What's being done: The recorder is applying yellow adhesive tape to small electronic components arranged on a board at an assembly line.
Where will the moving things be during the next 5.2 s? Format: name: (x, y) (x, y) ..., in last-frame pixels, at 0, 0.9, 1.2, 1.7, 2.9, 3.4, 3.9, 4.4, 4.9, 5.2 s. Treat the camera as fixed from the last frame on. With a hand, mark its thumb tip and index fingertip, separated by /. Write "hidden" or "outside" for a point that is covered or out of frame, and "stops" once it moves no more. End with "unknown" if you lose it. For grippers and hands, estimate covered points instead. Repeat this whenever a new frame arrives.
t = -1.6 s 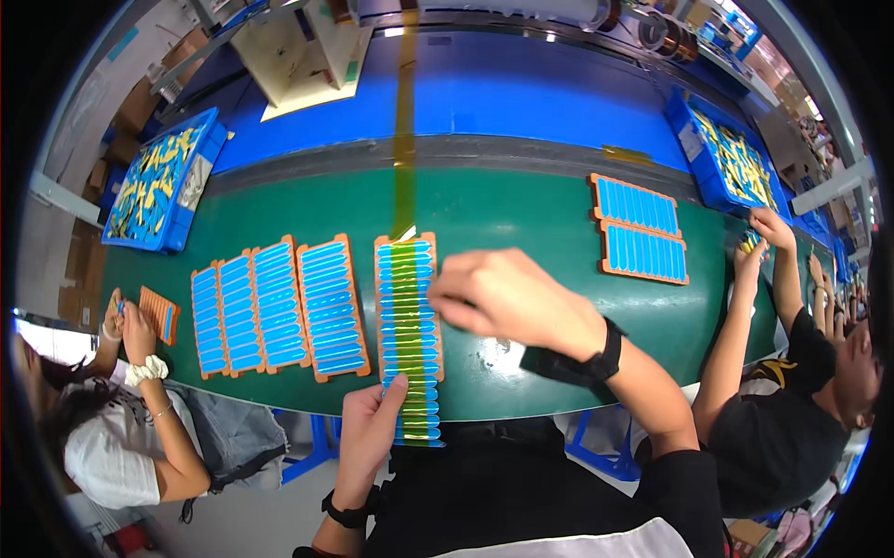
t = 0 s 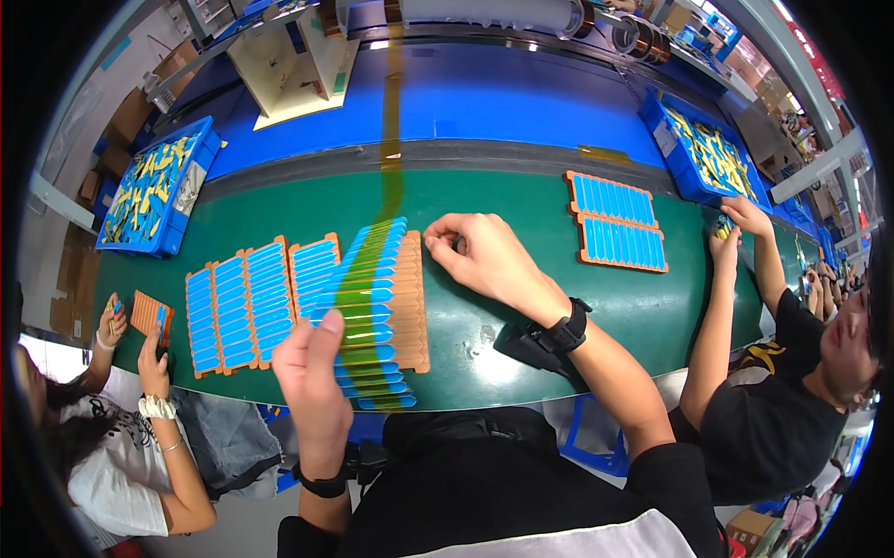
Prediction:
yellow tape strip with blue components: (360, 314) (405, 311) (361, 351) (278, 411) (342, 381) (311, 392) (304, 379) (303, 379) (321, 386) (311, 378)
orange slotted tray: (402, 303) (402, 303) (402, 303) (393, 303) (632, 325) (639, 352) (639, 352) (639, 352) hidden hidden
orange slotted tray: (316, 276) (316, 276) (316, 276) (316, 276) (316, 276) (322, 305) (326, 309) (416, 289) (416, 287) (401, 284)
left hand: (328, 319)/(349, 320) (400, 376)/(416, 366) (344, 385)/(360, 325) (254, 400)/(278, 380) (334, 365)/(352, 358) (300, 361)/(317, 358) (296, 348)/(304, 352) (292, 348)/(296, 350) (308, 356)/(316, 358) (293, 360)/(298, 347)
right hand: (435, 245)/(433, 239) (382, 187)/(370, 210) (360, 315)/(370, 343) (379, 337)/(375, 277) (615, 372)/(631, 345) (361, 363)/(321, 251) (351, 367)/(311, 246) (409, 351)/(410, 211) (451, 303)/(424, 207) (427, 286)/(403, 200)

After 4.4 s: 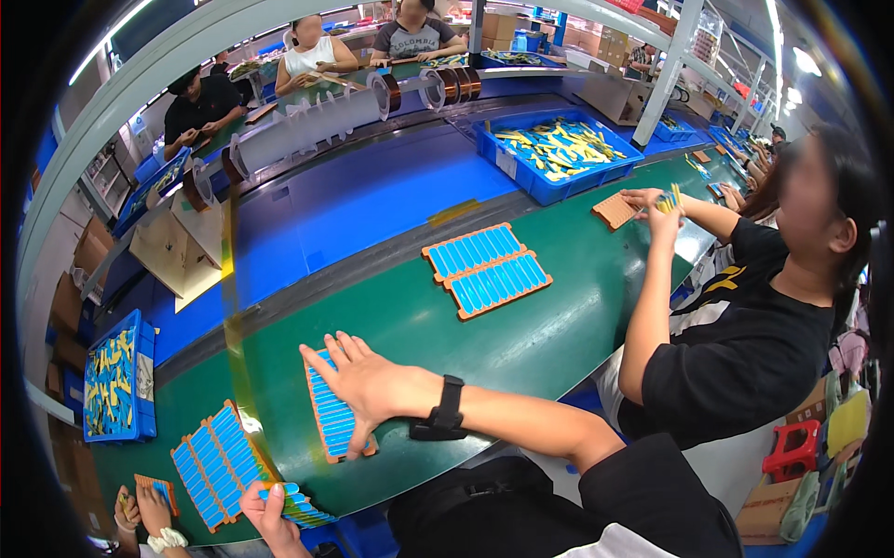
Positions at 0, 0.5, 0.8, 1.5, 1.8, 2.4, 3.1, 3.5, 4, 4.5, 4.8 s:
yellow tape strip with blue components: (293, 505) (309, 506) (300, 503) (313, 507) (322, 534) (357, 544) (361, 530) (351, 525) (338, 494) (323, 488) (325, 482)
orange slotted tray: (338, 405) (340, 404) (329, 406) (314, 410) (311, 411) (311, 451) (311, 476) (311, 476) (321, 471) (310, 473) (310, 473)
left hand: (273, 483)/(279, 484) (287, 485)/(296, 485) (278, 492)/(280, 481) (308, 490)/(309, 481) (319, 517)/(320, 517) (343, 543)/(350, 543) (342, 529)/(359, 526) (343, 529)/(358, 525) (341, 527)/(353, 519) (343, 529)/(355, 526) (342, 530)/(355, 528)
right hand: (363, 454)/(312, 343) (379, 403)/(325, 334) (355, 396)/(307, 335) (337, 399)/(295, 346) (337, 402)/(296, 347) (334, 422)/(291, 386) (318, 429)/(296, 410) (331, 480)/(324, 477) (329, 425)/(307, 408) (344, 512)/(339, 506) (352, 514)/(349, 510)

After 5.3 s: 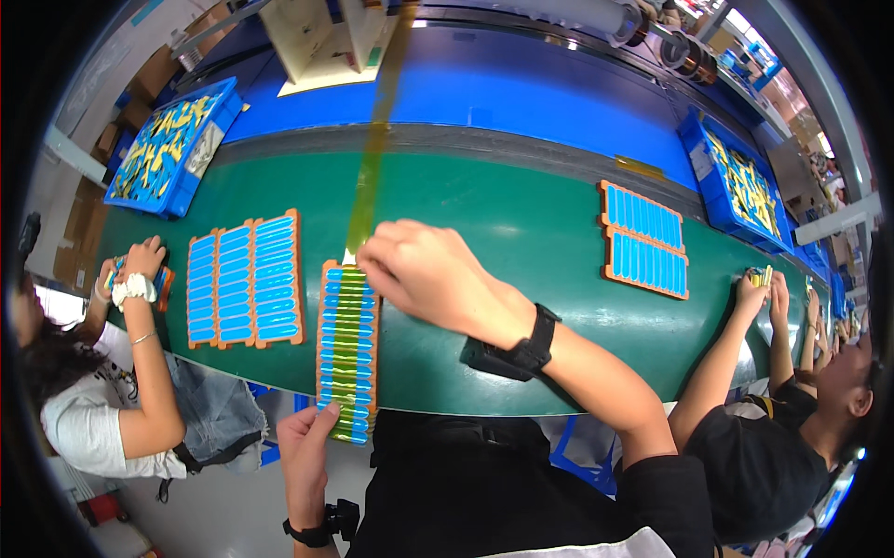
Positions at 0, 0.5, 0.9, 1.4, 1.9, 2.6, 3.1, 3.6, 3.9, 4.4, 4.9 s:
yellow tape strip with blue components: (348, 349) (283, 311) (240, 324) (246, 354) (285, 356) (283, 359) (234, 347) (284, 347) (304, 336) (323, 334) (338, 346)
orange slotted tray: (348, 342) (359, 338) (356, 308) (384, 192) (385, 133) stops
orange slotted tray: (277, 279) (277, 279) (277, 279) (277, 279) (277, 279) (277, 279) (257, 288) (383, 280) (430, 261) stops
left hand: (331, 408)/(343, 410) (212, 320)/(231, 311) (187, 370)/(174, 343) (228, 412)/(218, 384) (271, 417)/(282, 397) (276, 424)/(294, 399) (199, 413)/(225, 388) (265, 394)/(279, 373) (273, 356)/(302, 351) (316, 268)/(343, 264) (327, 283)/(346, 279)
right hand: (372, 267)/(379, 264) (366, 387)/(368, 364) (366, 382)/(369, 328) (376, 253)/(383, 210) (432, 241)/(443, 228) (333, 275)/(316, 218) (278, 352)/(245, 239) (402, 353)/(376, 222) (442, 331)/(452, 188) (463, 289)/(466, 187) (461, 289)/(469, 189)

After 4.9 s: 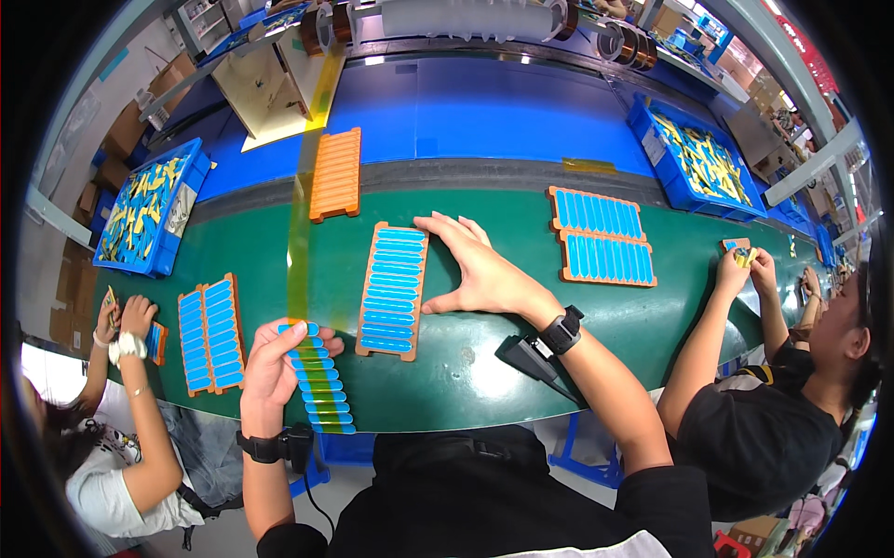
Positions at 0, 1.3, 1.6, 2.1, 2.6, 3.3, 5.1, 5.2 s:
yellow tape strip with blue components: (320, 379) (337, 452) (337, 449) (349, 446) (345, 446) (340, 442) (332, 393) (333, 390)
orange slotted tray: (393, 290) (337, 330) (325, 360) (324, 370) (324, 367) (327, 371) (313, 367) (313, 367)
left hand: (302, 323)/(319, 317) (331, 440)/(339, 435) (328, 437)/(341, 447) (330, 441)/(347, 436) (327, 438)/(343, 431) (321, 438)/(339, 434) (323, 423)/(342, 425) (322, 420)/(340, 423)
right hand: (425, 312)/(419, 218) (371, 323)/(351, 250) (362, 347)/(335, 286) (366, 350)/(342, 296) (369, 343)/(341, 296) (344, 381)/(331, 284) (327, 317)/(336, 314) (327, 312)/(335, 309)

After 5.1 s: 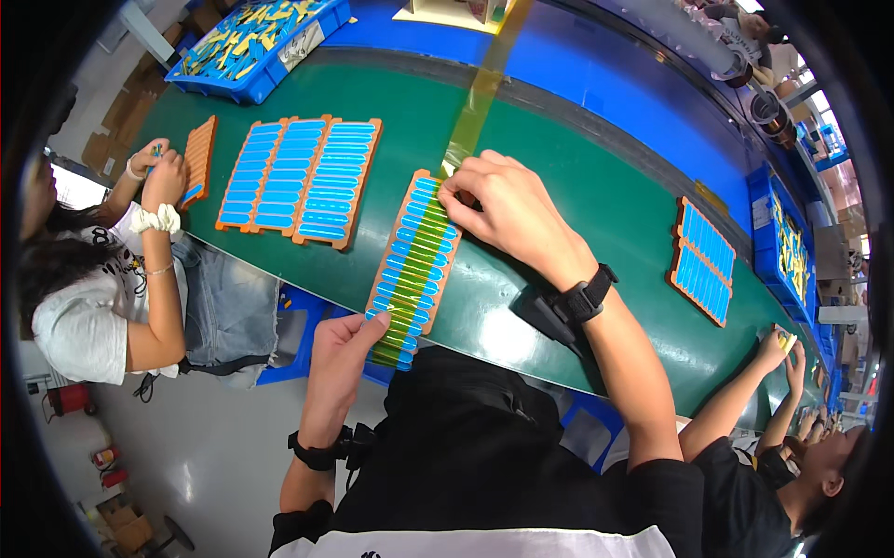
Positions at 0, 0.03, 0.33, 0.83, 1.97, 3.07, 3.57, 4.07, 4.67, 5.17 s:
yellow tape strip with blue components: (413, 286) (415, 283) (415, 258) (419, 259) (366, 265) (350, 241) (321, 197) (361, 214) (366, 233) (318, 305)
orange slotted tray: (416, 258) (416, 258) (416, 258) (416, 258) (541, 146) (703, 190) stops
orange slotted tray: (338, 183) (338, 183) (338, 183) (338, 183) (338, 183) (327, 176) (425, 193) (477, 201) stops
left hand: (386, 315)/(401, 325) (385, 311)/(400, 321) (383, 296)/(399, 305) (380, 299)/(392, 305) (345, 325)/(365, 307) (301, 300)/(353, 269) (259, 266)/(311, 217) (357, 149)/(399, 143) (386, 163)/(390, 172) (330, 279)/(325, 283)
right hand: (449, 204)/(457, 205) (451, 199)/(458, 200) (464, 180)/(465, 175) (477, 180)/(478, 174) (486, 191)/(508, 127) (336, 201)/(334, 122) (407, 264)/(431, 136) (514, 256)/(541, 143) (507, 250)/(529, 145) (514, 248)/(541, 145)

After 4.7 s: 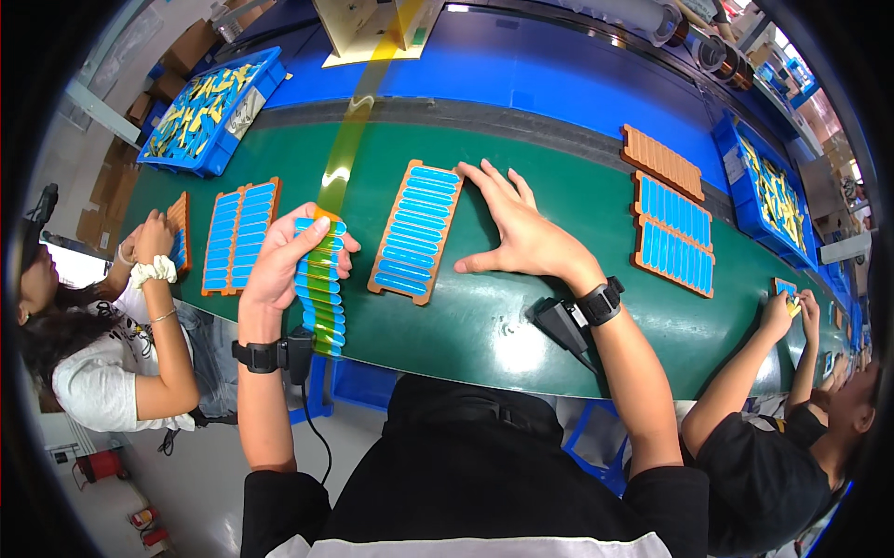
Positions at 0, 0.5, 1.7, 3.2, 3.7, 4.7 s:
yellow tape strip with blue components: (321, 283) (295, 353) (358, 383) (352, 357) (354, 328) (357, 292)
orange slotted tray: (416, 232) (420, 230) (353, 282) (332, 290) stops
left hand: (325, 218)/(333, 223) (300, 329)/(300, 333) (341, 370)/(357, 371) (337, 351)/(358, 356) (338, 350)/(356, 355) (331, 319)/(349, 322)
right hand: (460, 272)/(462, 165) (466, 270)/(474, 162) (405, 276)/(396, 218) (376, 325)/(376, 318) (363, 353)/(371, 345) (434, 231)/(433, 226)

